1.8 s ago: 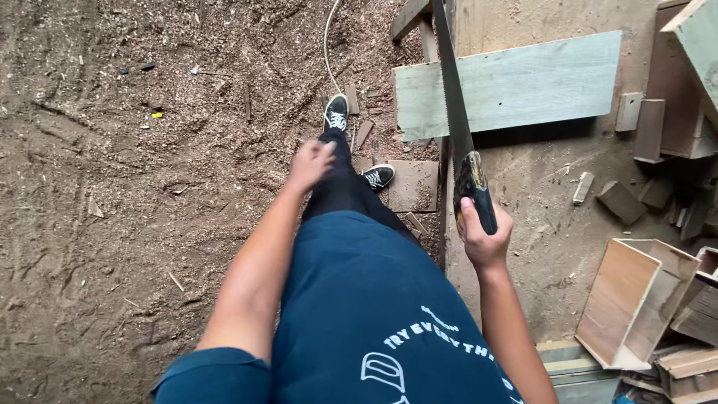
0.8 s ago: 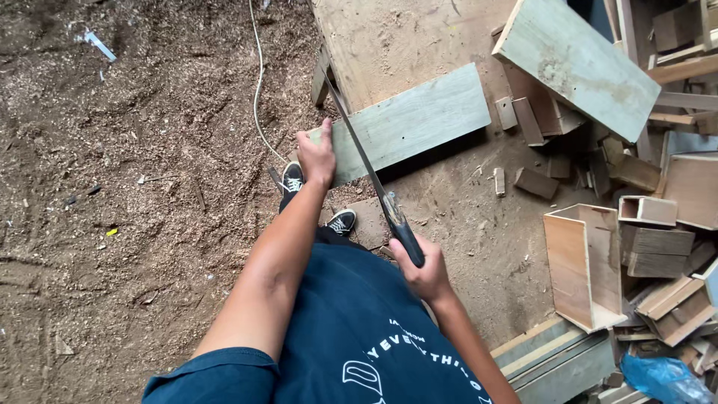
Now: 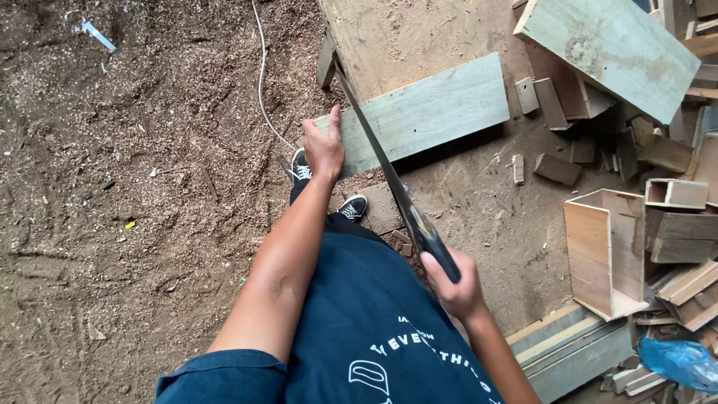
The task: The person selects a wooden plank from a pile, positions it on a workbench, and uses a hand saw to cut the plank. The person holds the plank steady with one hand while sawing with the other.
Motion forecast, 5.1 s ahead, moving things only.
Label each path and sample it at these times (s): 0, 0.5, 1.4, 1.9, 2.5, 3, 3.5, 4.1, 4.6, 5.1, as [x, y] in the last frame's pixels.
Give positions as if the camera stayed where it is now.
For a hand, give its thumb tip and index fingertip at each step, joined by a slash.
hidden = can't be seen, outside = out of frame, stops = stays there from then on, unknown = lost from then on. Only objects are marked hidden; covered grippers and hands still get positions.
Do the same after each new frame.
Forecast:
hand saw with black handle: [395, 185] [372, 146] [393, 191] [376, 158] [371, 147] [363, 117] [377, 146] [385, 171] [383, 181] [356, 129]
right hand: [426, 258]/[430, 274] [380, 188]/[382, 200] [418, 254]/[420, 267] [395, 216]/[402, 234] [387, 197]/[398, 217] [379, 163]/[388, 187] [401, 197]/[408, 221] [413, 230]/[420, 254] [412, 254]/[419, 271] [373, 187]/[379, 205]

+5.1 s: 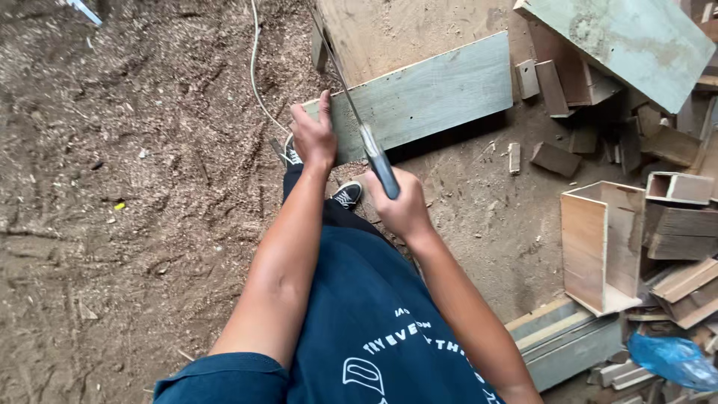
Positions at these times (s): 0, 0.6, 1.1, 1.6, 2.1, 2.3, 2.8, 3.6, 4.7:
hand saw with black handle: [355, 112] [361, 110] [385, 170] [389, 181] [376, 160] [397, 186] [380, 162] [366, 133] [366, 132]
left hand: [330, 89]/[313, 107] [327, 92]/[313, 109] [325, 91]/[314, 109] [325, 90]/[310, 108] [323, 86]/[308, 105] [321, 88]/[309, 106] [321, 88]/[310, 106] [352, 146]/[303, 94] [342, 121]/[328, 128]
right hand: [372, 175]/[377, 194] [384, 167]/[392, 193] [408, 238]/[413, 259] [414, 259]/[421, 276] [394, 227]/[403, 245] [425, 258]/[430, 280] [401, 234]/[410, 257] [386, 194]/[394, 206] [385, 200]/[390, 201]

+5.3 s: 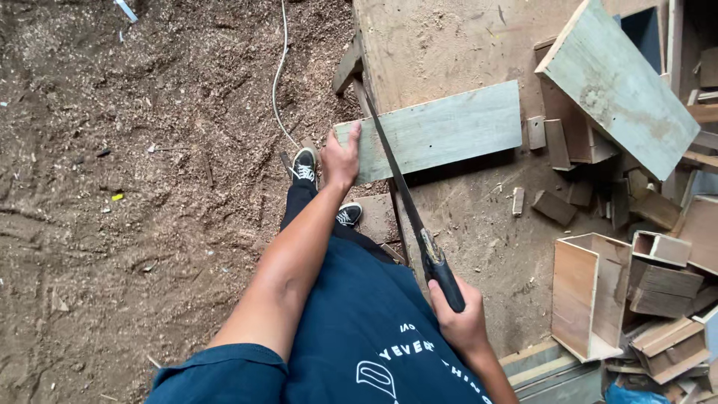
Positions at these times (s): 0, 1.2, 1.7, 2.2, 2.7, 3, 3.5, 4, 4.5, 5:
hand saw with black handle: [411, 211] [405, 201] [381, 128] [406, 192] [400, 190] [387, 145] [411, 200] [396, 153] [392, 143] [397, 154]
left hand: [358, 123]/[336, 127] [355, 121]/[343, 136] [354, 122]/[341, 136] [354, 121]/[336, 130] [349, 124]/[338, 138] [351, 120]/[339, 131] [344, 118]/[336, 134] stops
right hand: [431, 283]/[433, 295] [419, 288]/[425, 300] [390, 189]/[394, 207] [426, 262]/[437, 282] [415, 270]/[423, 293] [389, 203]/[395, 218] [433, 277]/[437, 296] [412, 220]/[417, 237] [415, 205]/[417, 220] [409, 219]/[417, 238]

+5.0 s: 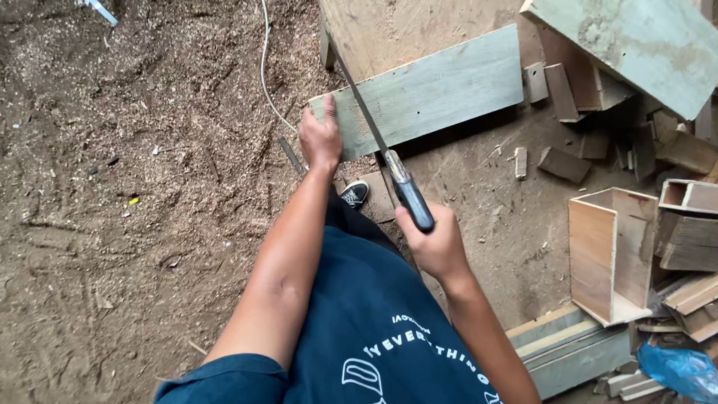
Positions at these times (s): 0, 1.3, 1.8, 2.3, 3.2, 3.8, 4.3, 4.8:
hand saw with black handle: [378, 140] [383, 137] [364, 100] [356, 84] [384, 147] [381, 140] [364, 102] [349, 84]
left hand: [331, 98]/[323, 117] [347, 102]/[339, 106] stops
right hand: [398, 209]/[408, 227] [406, 204]/[413, 223] [377, 163]/[386, 182] [376, 146]/[383, 163] [411, 229]/[425, 251] [403, 217]/[413, 237] [377, 159]/[385, 170] [365, 139]/[376, 158]

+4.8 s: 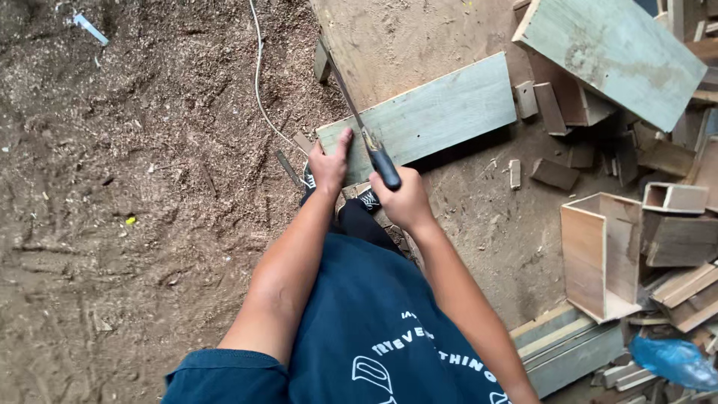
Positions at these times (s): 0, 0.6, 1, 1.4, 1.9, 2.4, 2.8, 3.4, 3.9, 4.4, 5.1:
hand saw with black handle: [358, 121] [374, 148] [395, 168] [368, 119] [359, 118] [361, 123] [383, 131] [364, 119] [369, 133] stops
right hand: [373, 172]/[384, 189] [398, 190]/[401, 214] [439, 212]/[441, 244] [385, 130]/[388, 160] [378, 100]/[388, 117] [380, 117]/[393, 131] [404, 120]/[418, 147] [377, 93]/[383, 116] [399, 129]/[407, 148] [387, 102]/[399, 130] [393, 89]/[406, 122]

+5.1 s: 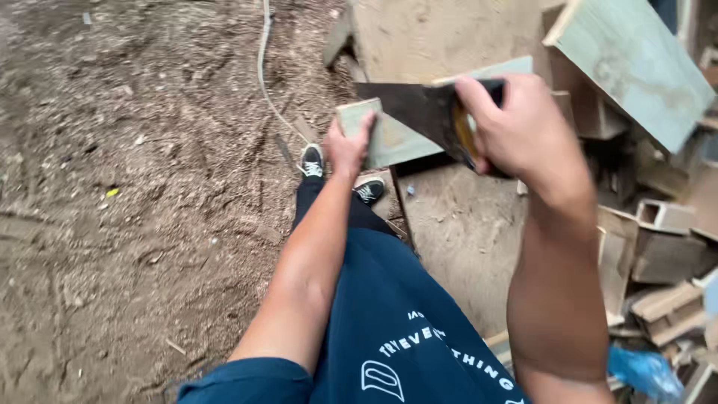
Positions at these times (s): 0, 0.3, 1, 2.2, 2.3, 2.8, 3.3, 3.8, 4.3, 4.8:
hand saw with black handle: [429, 112] [399, 97] [391, 96] [399, 118] [406, 115] [426, 145] [433, 147] [406, 125] [408, 131] [434, 164]
long pale green wooden plank: [435, 113] [444, 104] [444, 114] [442, 111] [447, 110] [443, 109] [440, 99] stops
left hand: [373, 107]/[360, 110] [379, 108]/[361, 109] [374, 105]/[356, 109] [374, 112]/[355, 113] [375, 111]/[355, 113] [371, 109]/[352, 113] [368, 102]/[349, 106] [364, 109]/[347, 106] [361, 108]/[339, 112] [363, 108]/[342, 109]
right hand: [464, 72]/[469, 111] [421, 59]/[427, 102] [415, 52]/[417, 87] [429, 124]/[430, 140] [426, 115]/[429, 139] [465, 158]/[466, 188] [482, 184]/[483, 214] [427, 166]/[428, 178] [427, 164]/[426, 179] [457, 209]/[455, 220]

